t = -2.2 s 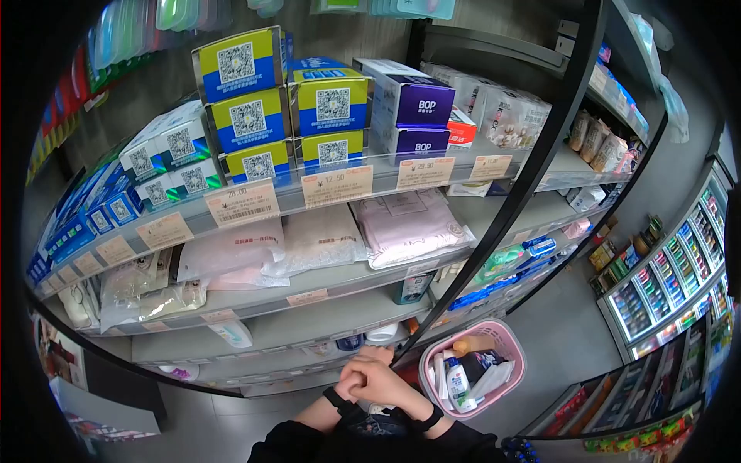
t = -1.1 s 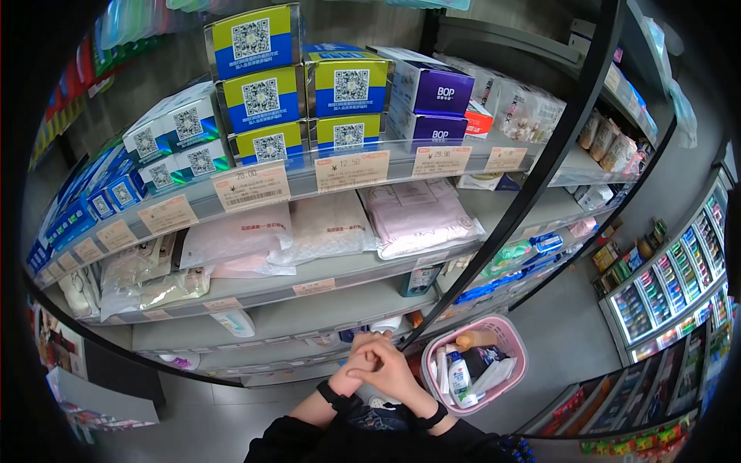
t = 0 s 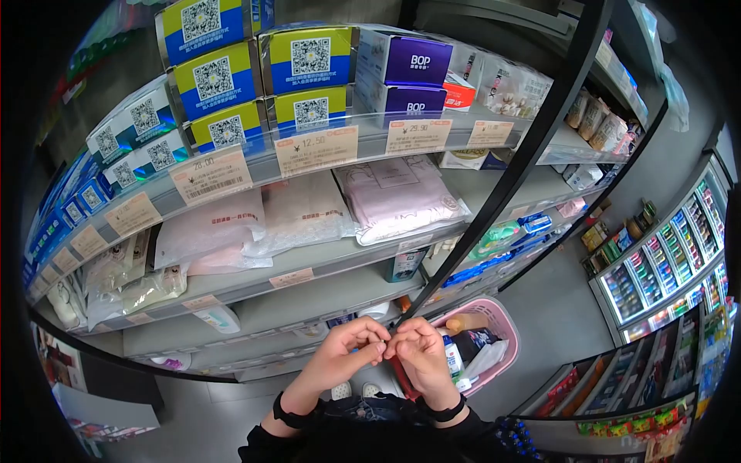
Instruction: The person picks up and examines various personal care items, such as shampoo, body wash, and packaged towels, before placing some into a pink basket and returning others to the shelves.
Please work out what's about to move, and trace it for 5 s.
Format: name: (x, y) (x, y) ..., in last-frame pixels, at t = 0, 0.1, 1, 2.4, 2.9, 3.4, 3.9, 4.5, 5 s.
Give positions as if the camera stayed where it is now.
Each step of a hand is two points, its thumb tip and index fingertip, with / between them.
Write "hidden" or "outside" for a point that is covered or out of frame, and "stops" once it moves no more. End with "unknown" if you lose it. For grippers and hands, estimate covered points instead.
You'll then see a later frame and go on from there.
left hand: (381, 347)/(389, 341) (386, 352)/(392, 342) (423, 394)/(439, 373) (415, 389)/(433, 373) (417, 380)/(439, 368) (423, 385)/(438, 368) (418, 384)/(442, 369) (415, 387)/(437, 370) (414, 387)/(435, 367)
right hand: (402, 347)/(399, 331) (408, 330)/(405, 317) (390, 311)/(388, 308) (378, 321)/(378, 319) (382, 319)/(382, 316) (380, 320)/(382, 316) (378, 322)/(377, 320) stops

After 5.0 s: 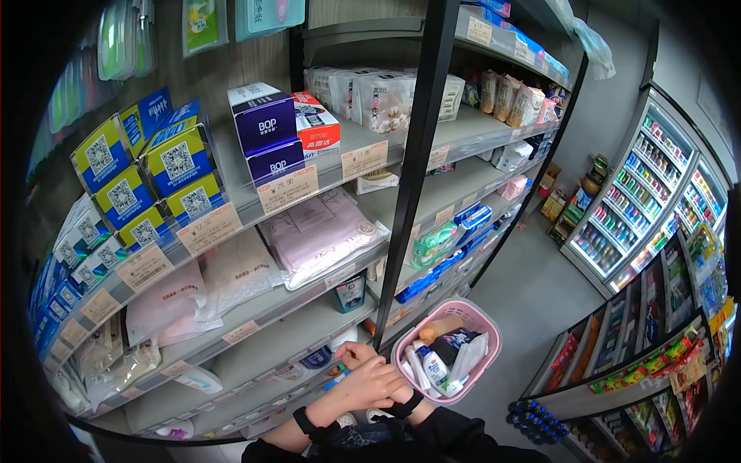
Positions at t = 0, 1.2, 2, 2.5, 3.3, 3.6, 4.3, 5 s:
white shampoo bottle with blue pump: (434, 369) (434, 369) (428, 365) (429, 362) (423, 366) (398, 373) (211, 458) (162, 462)
left hand: (390, 404)/(403, 382) (322, 388)/(320, 378) (284, 398)/(279, 384) (299, 410)/(286, 389) (269, 442)/(277, 442) (251, 448)/(259, 449) outside/(216, 442) outside/(162, 452)
right hand: (343, 354)/(337, 354) (441, 378)/(447, 369) (428, 384)/(442, 371) (433, 377)/(443, 370) (430, 376)/(426, 361) (412, 383)/(402, 365) outside/(237, 451) outside/(238, 459)

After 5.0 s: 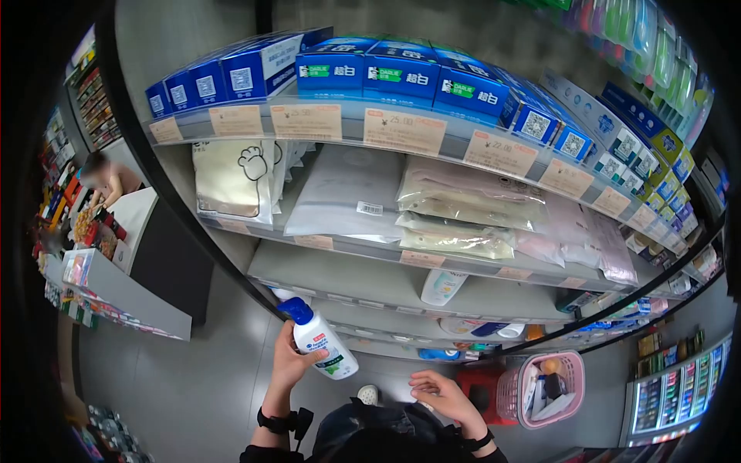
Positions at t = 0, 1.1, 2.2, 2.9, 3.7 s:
white shampoo bottle with blue pump: (322, 344) (334, 312) stops
towel in frosted white bag: (555, 406) (555, 406) (555, 406) (555, 404) (568, 380)
left hand: (329, 352)/(313, 327) (337, 316)/(335, 301) (373, 346)/(374, 343) (479, 354)/(481, 353) (543, 355)/(542, 351)
right hand: (414, 394)/(414, 378) (461, 412)/(464, 403) (524, 397)/(520, 394) (551, 400)/(568, 394) (616, 390)/(619, 384)

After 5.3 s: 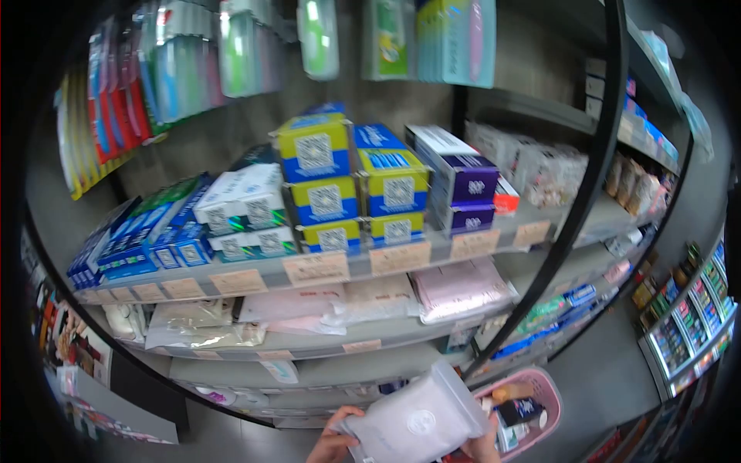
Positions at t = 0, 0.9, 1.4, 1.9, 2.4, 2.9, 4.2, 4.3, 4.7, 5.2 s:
towel in frosted white bag: (416, 421) (410, 437) (187, 421) (148, 353) (146, 329) (156, 322) stops
left hand: (356, 441)/(356, 411) (372, 454)/(372, 434) (178, 435)/(171, 415) (136, 379)/(127, 365) (148, 342)/(128, 324) (135, 405)/(148, 407) unknown
right hand: (472, 414)/(458, 401) (457, 452)/(452, 421) outside/(335, 444) outside/(280, 446) outside/(298, 436) (313, 447)/(305, 421) unknown

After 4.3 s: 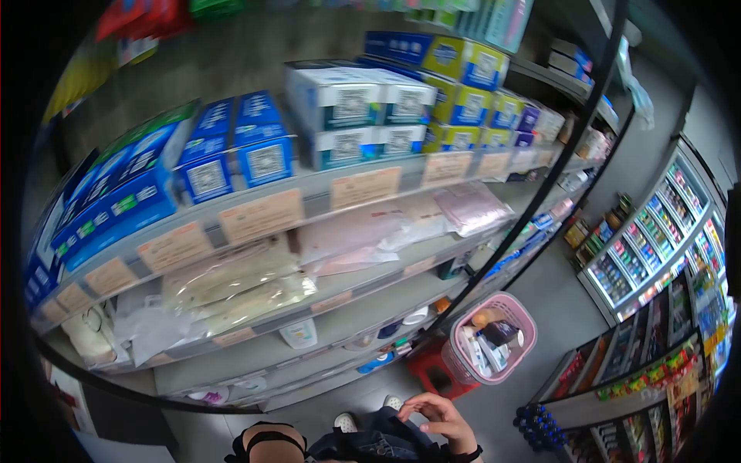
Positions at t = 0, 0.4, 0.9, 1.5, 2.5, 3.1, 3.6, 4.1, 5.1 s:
dark blue pump bottle: (499, 332) (499, 332) (499, 332) (502, 337) (429, 390) (328, 393) (288, 370) (301, 365) hidden
left hand: outside (413, 383)/(412, 380) (460, 324)/(456, 326) (451, 344)/(447, 345) (432, 414)/(407, 382) (335, 408)/(318, 390) (281, 374)/(268, 361) (289, 354)/(270, 345) (314, 400)/(313, 399)
right hand: (424, 426)/(411, 400) (471, 388)/(462, 370) (507, 336)/(505, 344) (504, 337)/(499, 339) (462, 411)/(448, 378) (457, 392)/(446, 377) (477, 394)/(473, 384) (473, 388)/(468, 379) (488, 359)/(496, 349)

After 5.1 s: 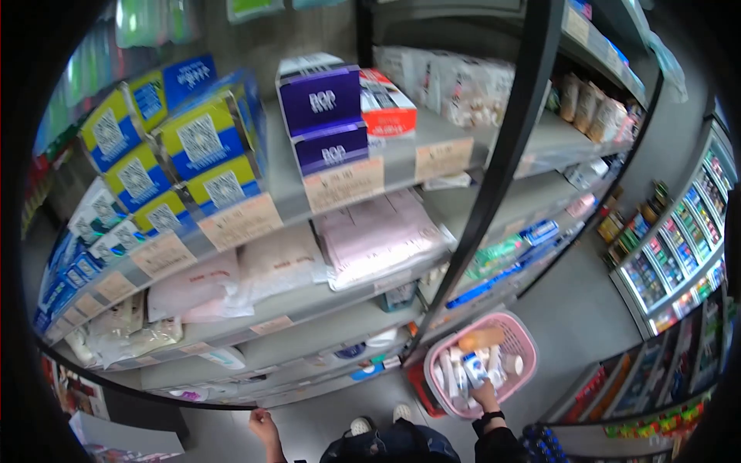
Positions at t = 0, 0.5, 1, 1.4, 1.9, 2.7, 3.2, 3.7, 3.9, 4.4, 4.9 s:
white body wash bottle with blue cap: (475, 370) (474, 371) (467, 378) (391, 386) (325, 413) (338, 416) (311, 426) (204, 415) (173, 395) (180, 363) hidden
left hand: (263, 412)/(262, 411) (277, 417)/(277, 414) (301, 400)/(301, 396) (360, 420)/(360, 393) (328, 424)/(318, 393) (349, 418)/(326, 395) (323, 428)/(299, 404) (206, 413)/(196, 400) (173, 390)/(164, 377) (172, 353)/(163, 339) (175, 341)/(172, 332)
right hand: (469, 391)/(483, 378) (466, 392)/(484, 382) (461, 391)/(471, 387) (404, 422)/(415, 386) (347, 454)/(344, 405) (374, 445)/(354, 401) (340, 455)/(321, 410) (273, 462)/(260, 435) outside/(258, 442) outside/(272, 446) (291, 462)/(288, 443)

